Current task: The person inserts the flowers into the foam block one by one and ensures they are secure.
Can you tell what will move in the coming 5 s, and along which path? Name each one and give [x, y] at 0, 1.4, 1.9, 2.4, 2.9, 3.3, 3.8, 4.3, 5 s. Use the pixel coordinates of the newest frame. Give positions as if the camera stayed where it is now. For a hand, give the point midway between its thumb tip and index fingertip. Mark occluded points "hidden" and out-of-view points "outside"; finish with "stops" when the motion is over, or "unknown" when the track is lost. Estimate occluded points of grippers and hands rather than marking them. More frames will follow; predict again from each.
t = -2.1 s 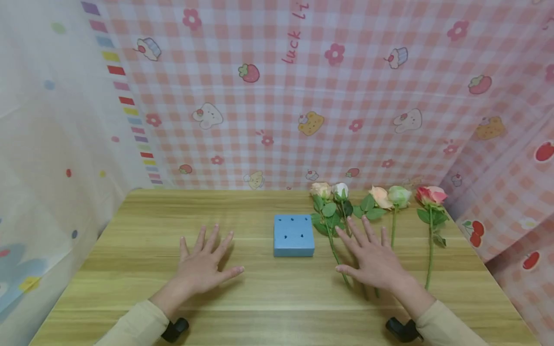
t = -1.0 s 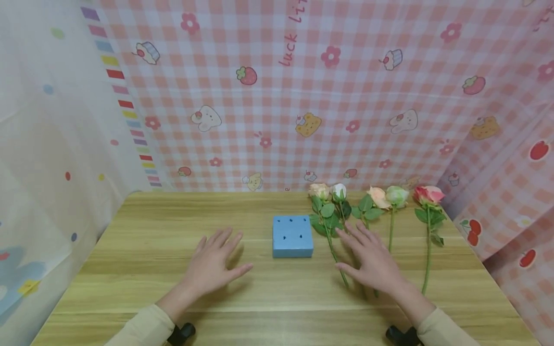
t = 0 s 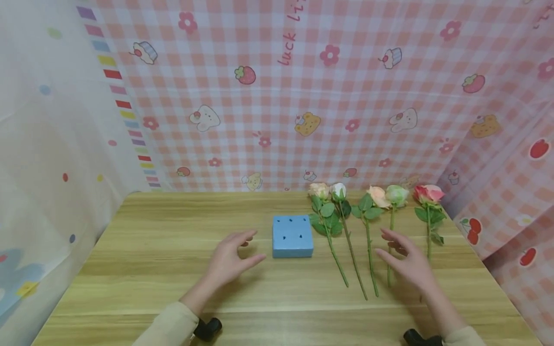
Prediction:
pink rose: [428, 231] [428, 231] [428, 231] [428, 231] [428, 231] [429, 231] [429, 231] [428, 226] [416, 186]
left hand: [262, 239] [279, 229] stops
right hand: [373, 235] [428, 245] [428, 247] [425, 248] [420, 249] [418, 249] [423, 250] [417, 248] [398, 221]

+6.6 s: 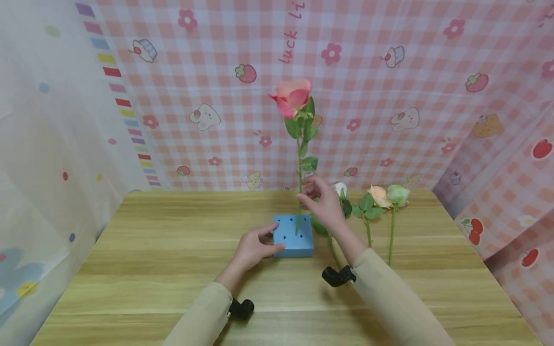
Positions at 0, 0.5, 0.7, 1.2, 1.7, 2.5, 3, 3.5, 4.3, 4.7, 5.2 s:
pink rose: [299, 148] [285, 146] [279, 149] [274, 156] [274, 159] [275, 164] stops
right hand: [297, 189] [284, 183] [280, 184] [277, 187] [277, 190] [277, 194] [277, 194] [284, 202] [327, 218] [352, 226] [367, 235]

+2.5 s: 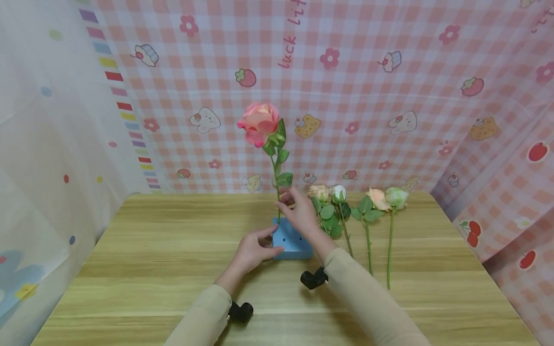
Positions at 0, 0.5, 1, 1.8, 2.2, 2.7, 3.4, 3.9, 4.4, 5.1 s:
right hand: [276, 196] [276, 197] [284, 204] [327, 221] [351, 228] [366, 237] [366, 246] [363, 250] stops

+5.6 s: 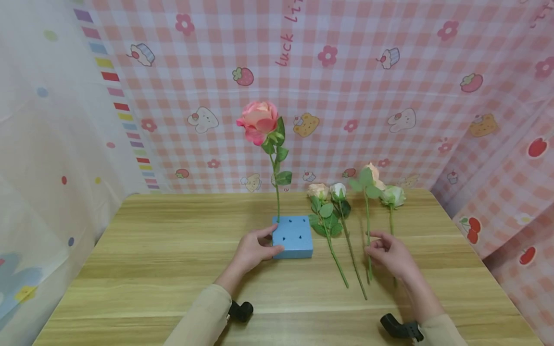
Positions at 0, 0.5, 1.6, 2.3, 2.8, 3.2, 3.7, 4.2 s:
peach rose: [368, 213] [355, 195] [319, 161] [304, 153] [298, 160] [293, 164] [291, 166] [291, 169]
right hand: [361, 238] [345, 226] [309, 203] [296, 196] [292, 199] [290, 201] [289, 203] [288, 205]

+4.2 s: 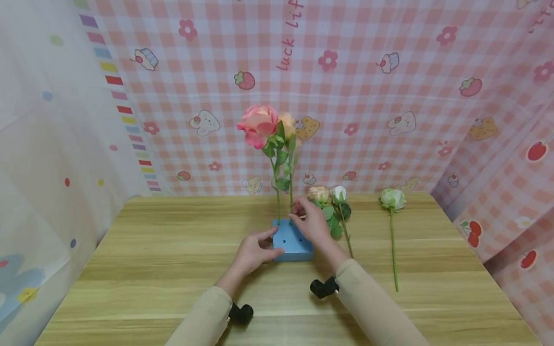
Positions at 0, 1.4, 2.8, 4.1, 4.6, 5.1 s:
right hand: [289, 208] [290, 213] [330, 229] [390, 240] [388, 242] [386, 244]

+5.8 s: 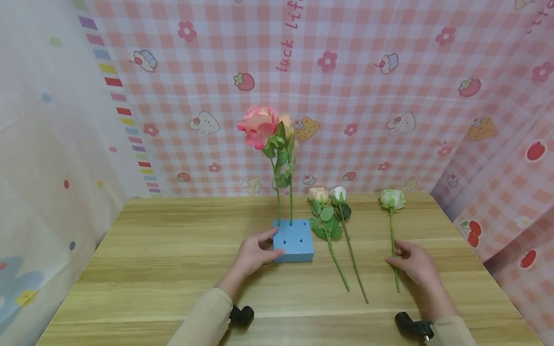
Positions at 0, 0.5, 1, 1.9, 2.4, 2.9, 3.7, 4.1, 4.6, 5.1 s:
pale green rose: [392, 233] [390, 232] [390, 231] [386, 211] [373, 202] [354, 188] [329, 167] [320, 169] [319, 173] [316, 177]
right hand: [384, 246] [385, 247] [385, 248] [376, 236] [363, 228] [342, 217] [317, 198] [309, 196] [306, 197] [306, 202]

